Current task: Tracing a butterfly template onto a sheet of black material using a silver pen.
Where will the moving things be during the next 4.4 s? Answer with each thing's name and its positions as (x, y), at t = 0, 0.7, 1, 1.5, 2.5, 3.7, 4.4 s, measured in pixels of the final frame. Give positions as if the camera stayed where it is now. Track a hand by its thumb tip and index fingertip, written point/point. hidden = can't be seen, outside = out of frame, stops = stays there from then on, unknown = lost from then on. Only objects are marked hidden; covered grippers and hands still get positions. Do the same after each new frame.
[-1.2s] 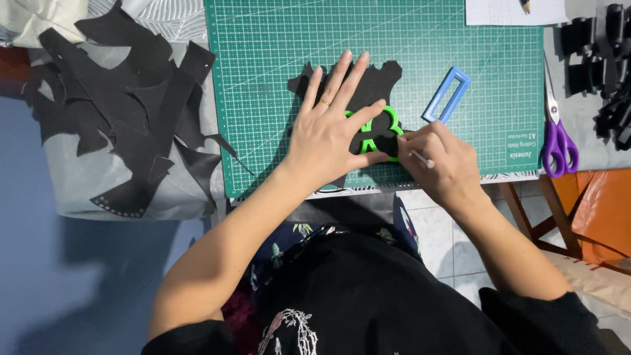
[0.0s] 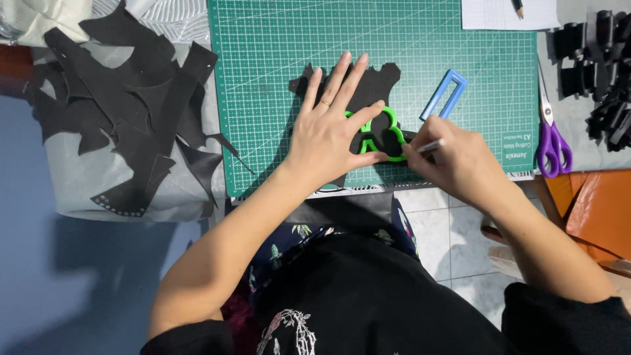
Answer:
silver pen: (426, 148) (424, 143) (419, 139) (407, 128) (461, 120) (486, 220) (533, 40)
green butterfly template: (374, 132) (374, 132) (374, 132) (374, 132) (374, 132) (401, 179) (492, 70)
left hand: (385, 156)/(383, 107) (383, 155)/(385, 105) (383, 156)/(385, 105) (386, 158)/(387, 105) (385, 166)/(384, 109) (331, 248)/(316, 208) (323, 118)/(302, 29)
right hand: (411, 152)/(424, 148) (410, 151)/(423, 144) (398, 151)/(414, 140) (388, 134)/(412, 129) (438, 129)/(452, 122) (455, 181)/(454, 175) (549, 56)/(552, 43)

